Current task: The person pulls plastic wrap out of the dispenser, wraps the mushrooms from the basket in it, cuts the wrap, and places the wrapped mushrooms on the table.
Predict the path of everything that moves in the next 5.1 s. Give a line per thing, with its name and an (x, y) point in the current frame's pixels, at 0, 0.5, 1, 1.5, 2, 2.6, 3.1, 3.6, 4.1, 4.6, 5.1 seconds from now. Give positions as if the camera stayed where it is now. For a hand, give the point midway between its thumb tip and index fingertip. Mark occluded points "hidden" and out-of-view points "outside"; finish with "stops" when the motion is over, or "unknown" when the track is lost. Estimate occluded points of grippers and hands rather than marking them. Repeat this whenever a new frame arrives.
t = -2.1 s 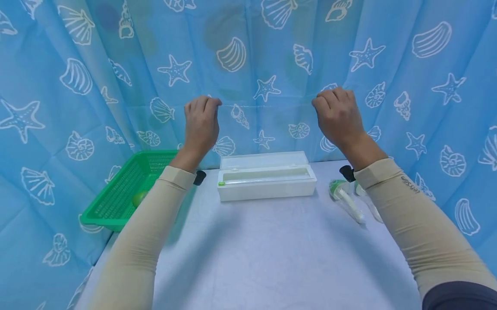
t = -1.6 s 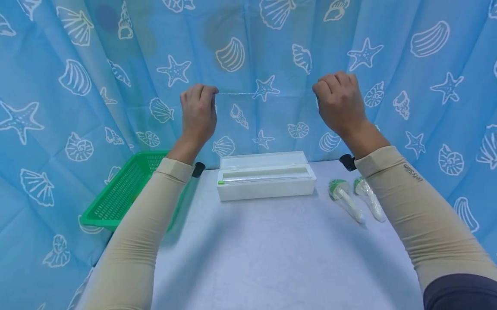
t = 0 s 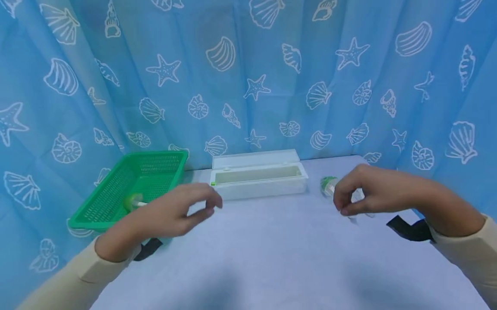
green-capped toy mushroom: (135, 202) (135, 202) (135, 202) (135, 202) (135, 202) (135, 202) (135, 202) (143, 204) (150, 206) (152, 209) (159, 190)
clear plastic wrap sheet: (273, 196) (265, 237) (262, 216) stops
left hand: (224, 208) (233, 290) (224, 286) (213, 181) (213, 175) (214, 169) (205, 165) (179, 167) (154, 188) (154, 199) unknown
right hand: (338, 212) (319, 282) (318, 271) (308, 170) (306, 171) (303, 166) (298, 161) stops

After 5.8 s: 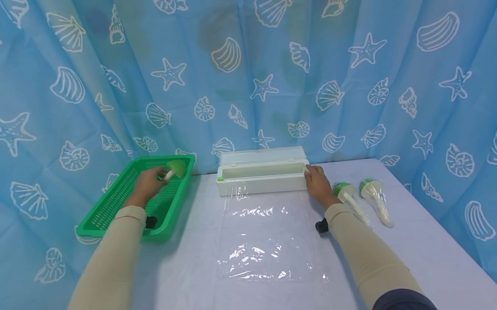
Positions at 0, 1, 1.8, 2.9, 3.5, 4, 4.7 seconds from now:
green-capped toy mushroom: (173, 171) (203, 163) (239, 187) (283, 233) (285, 235) (281, 243) (280, 243)
left hand: (177, 175) (202, 165) (232, 184) (274, 231) (278, 236) (273, 241) (267, 239)

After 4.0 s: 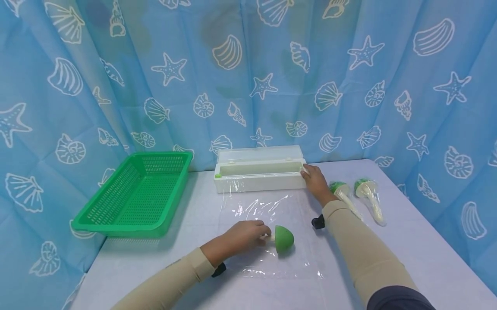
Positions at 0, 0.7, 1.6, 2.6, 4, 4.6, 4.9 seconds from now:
green-capped toy mushroom: (278, 239) (277, 239) (275, 239) (275, 239) (274, 221) (272, 213) (272, 206)
clear plastic wrap sheet: (269, 219) (269, 219) (263, 229) (261, 222) (263, 213) (262, 208) (262, 204)
left hand: (270, 237) (265, 236) (227, 269) (224, 249) (239, 232) (236, 217) (237, 212)
right hand: (305, 167) (307, 176) (314, 270) (313, 256) (294, 227) (296, 214) (296, 207)

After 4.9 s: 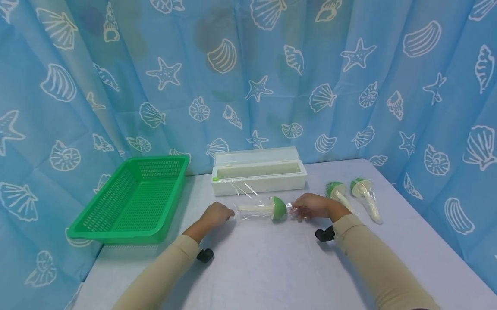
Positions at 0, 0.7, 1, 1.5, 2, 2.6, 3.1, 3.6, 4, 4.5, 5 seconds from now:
green-capped toy mushroom: (270, 208) (271, 201) (269, 199) (270, 196) (270, 194) (269, 195) (270, 193) (269, 195) (241, 192) stops
clear plastic wrap sheet: (261, 205) (266, 198) (264, 195) (265, 191) (266, 191) (264, 192) (264, 190) (262, 193) (241, 192) stops
left hand: (235, 215) (240, 203) (239, 200) (238, 197) (241, 198) (237, 198) (238, 197) (236, 198) (231, 196) (222, 175) (229, 176)
right hand: (294, 207) (299, 190) (295, 190) (293, 191) (288, 194) (290, 193) (293, 189) (291, 187) (295, 181) (270, 170) (236, 175)

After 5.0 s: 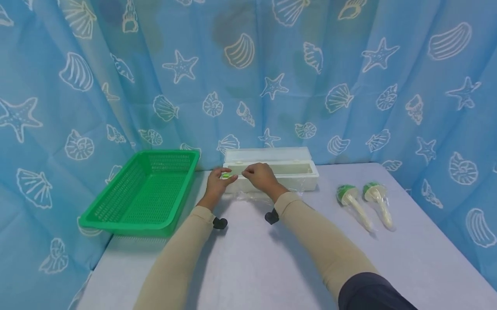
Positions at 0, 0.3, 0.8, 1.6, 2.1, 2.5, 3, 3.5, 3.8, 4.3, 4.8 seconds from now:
clear plastic wrap sheet: (256, 195) (256, 195) (256, 195) (256, 195) (256, 195) (256, 195) (256, 195) (256, 195) (256, 195) (274, 192) (274, 193)
left hand: (239, 173) (239, 175) (237, 176) (237, 178) (240, 179) (240, 179) (239, 179) (239, 179) (239, 179) (241, 179) (245, 185)
right hand: (247, 173) (236, 175) (229, 176) (235, 175) (251, 174) (269, 173) (290, 172) (316, 172) (310, 173) (299, 179) (299, 185)

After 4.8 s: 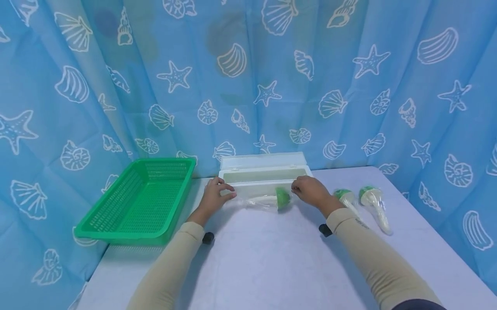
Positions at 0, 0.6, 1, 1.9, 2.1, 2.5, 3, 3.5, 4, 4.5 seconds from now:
clear plastic wrap sheet: (265, 199) (269, 202) (271, 203) (276, 208) (274, 209) (289, 213) (288, 218) (291, 215) (287, 221) (287, 223)
left hand: (240, 191) (257, 211) (260, 203) (262, 205) (260, 202) (266, 202) (272, 204) (260, 210) (269, 219) (271, 223)
right hand: (294, 190) (285, 191) (286, 194) (286, 197) (284, 192) (295, 176) (283, 185) (286, 182) (275, 189) (270, 193)

